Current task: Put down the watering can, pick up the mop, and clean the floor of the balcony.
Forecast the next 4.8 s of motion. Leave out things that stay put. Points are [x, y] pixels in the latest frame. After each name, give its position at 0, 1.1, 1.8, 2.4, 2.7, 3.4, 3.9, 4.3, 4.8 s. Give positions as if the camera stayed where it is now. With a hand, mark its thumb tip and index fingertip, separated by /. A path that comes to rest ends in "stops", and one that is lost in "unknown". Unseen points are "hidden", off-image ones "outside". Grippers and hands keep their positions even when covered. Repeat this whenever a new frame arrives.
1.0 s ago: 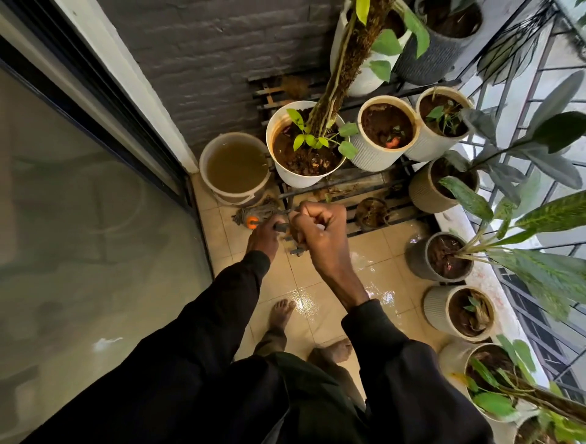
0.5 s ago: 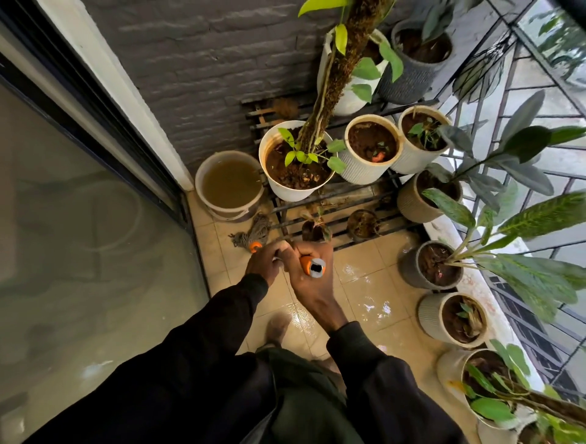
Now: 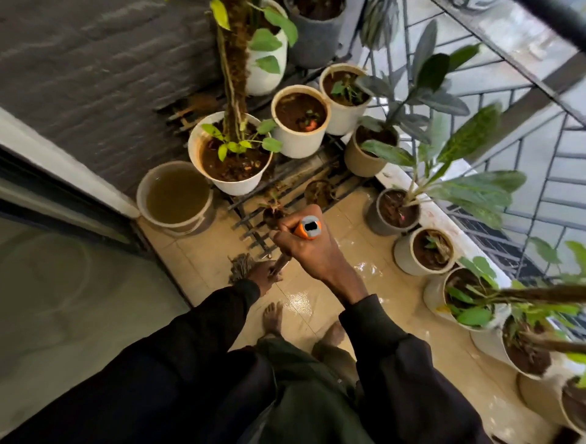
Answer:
grey mop with orange handle tip: [280, 262] outside outside outside outside outside outside outside outside
left hand: [277, 278]/[278, 275] [500, 433]/[505, 428] outside outside outside outside outside outside outside
right hand: [272, 237]/[295, 253] outside unknown

